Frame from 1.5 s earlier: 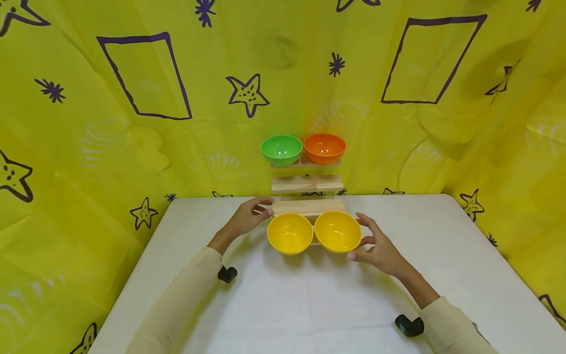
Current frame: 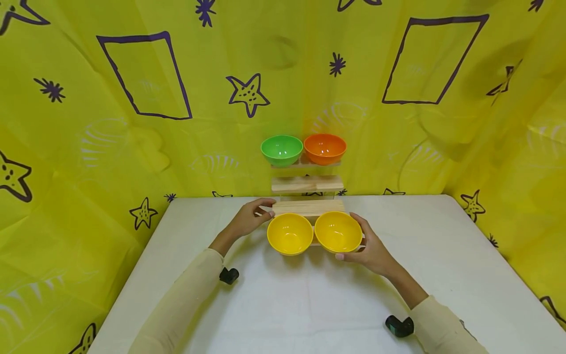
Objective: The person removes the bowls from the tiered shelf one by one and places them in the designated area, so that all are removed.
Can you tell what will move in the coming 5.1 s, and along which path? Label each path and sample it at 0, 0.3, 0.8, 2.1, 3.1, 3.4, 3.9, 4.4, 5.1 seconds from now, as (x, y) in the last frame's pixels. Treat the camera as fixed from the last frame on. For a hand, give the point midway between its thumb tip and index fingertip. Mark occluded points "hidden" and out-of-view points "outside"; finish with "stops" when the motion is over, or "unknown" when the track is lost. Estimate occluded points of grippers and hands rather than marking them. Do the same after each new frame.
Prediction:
yellow plastic bowl: (338, 232) (339, 232) (341, 232) (349, 242) (340, 259) (337, 265) (328, 276) (316, 286) (300, 294)
right hand: (348, 234) (348, 233) (351, 233) (359, 244) (351, 258) (349, 264) (339, 275) (326, 283) (310, 291)

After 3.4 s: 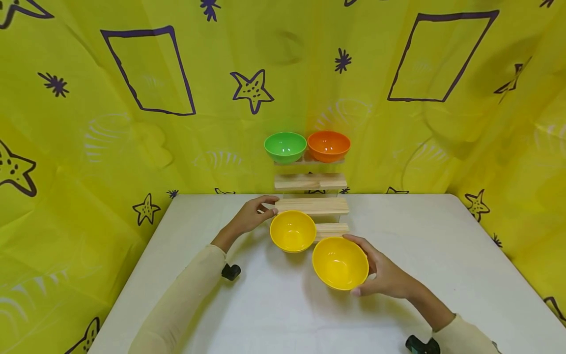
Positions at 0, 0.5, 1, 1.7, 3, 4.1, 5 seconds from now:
yellow plastic bowl: (341, 264) (331, 274) (319, 284) (302, 291) (273, 292) (266, 288) (268, 290)
right hand: (352, 262) (342, 273) (329, 281) (313, 289) (282, 288) stops

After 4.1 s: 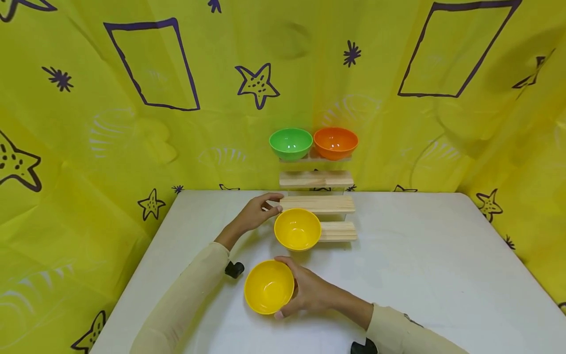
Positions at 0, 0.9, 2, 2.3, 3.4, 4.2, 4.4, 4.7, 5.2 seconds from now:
right hand: (279, 284) (282, 287) (307, 286) (324, 284) (330, 228) (309, 229) stops

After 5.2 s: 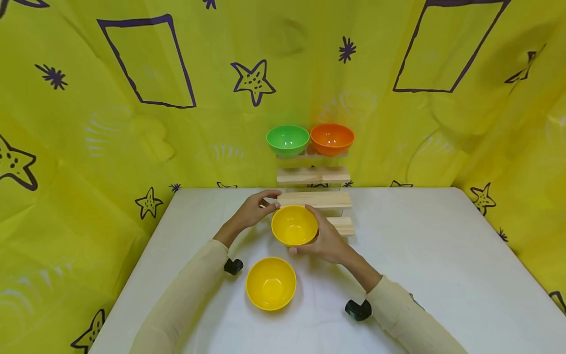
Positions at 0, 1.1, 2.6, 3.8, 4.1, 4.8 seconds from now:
yellow plastic bowl: (294, 225) (296, 226) (318, 231) (325, 246) (325, 251) (326, 263)
right hand: (303, 227) (306, 225) (327, 232) (335, 246) (336, 250) (335, 264)

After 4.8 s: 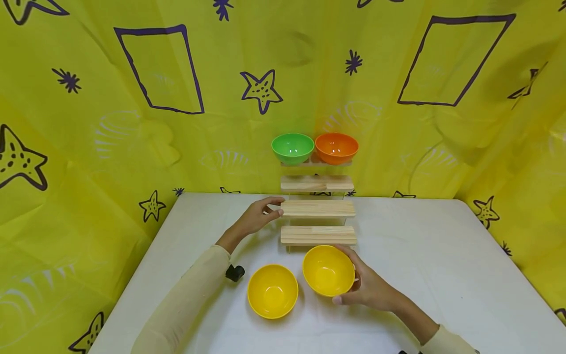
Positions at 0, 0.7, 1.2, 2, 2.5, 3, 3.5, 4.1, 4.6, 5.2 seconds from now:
yellow plastic bowl: (329, 270) (325, 280) (325, 284) stops
right hand: (338, 272) (336, 279) (335, 283) (337, 285) (337, 285) (339, 284) (353, 264) (364, 218) (370, 175) (363, 151)

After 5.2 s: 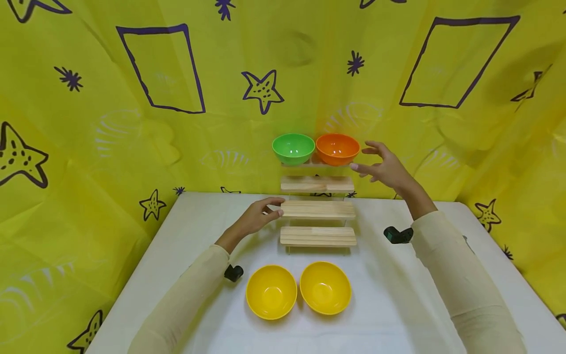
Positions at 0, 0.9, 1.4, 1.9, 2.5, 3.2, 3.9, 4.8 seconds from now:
orange plastic bowl: (338, 149) (338, 149) (338, 149) (338, 149) (341, 149) (350, 155) (355, 168) (363, 192)
right hand: (364, 152) (351, 144) (348, 145) (349, 145) (354, 147) (361, 154) (366, 168) (375, 193)

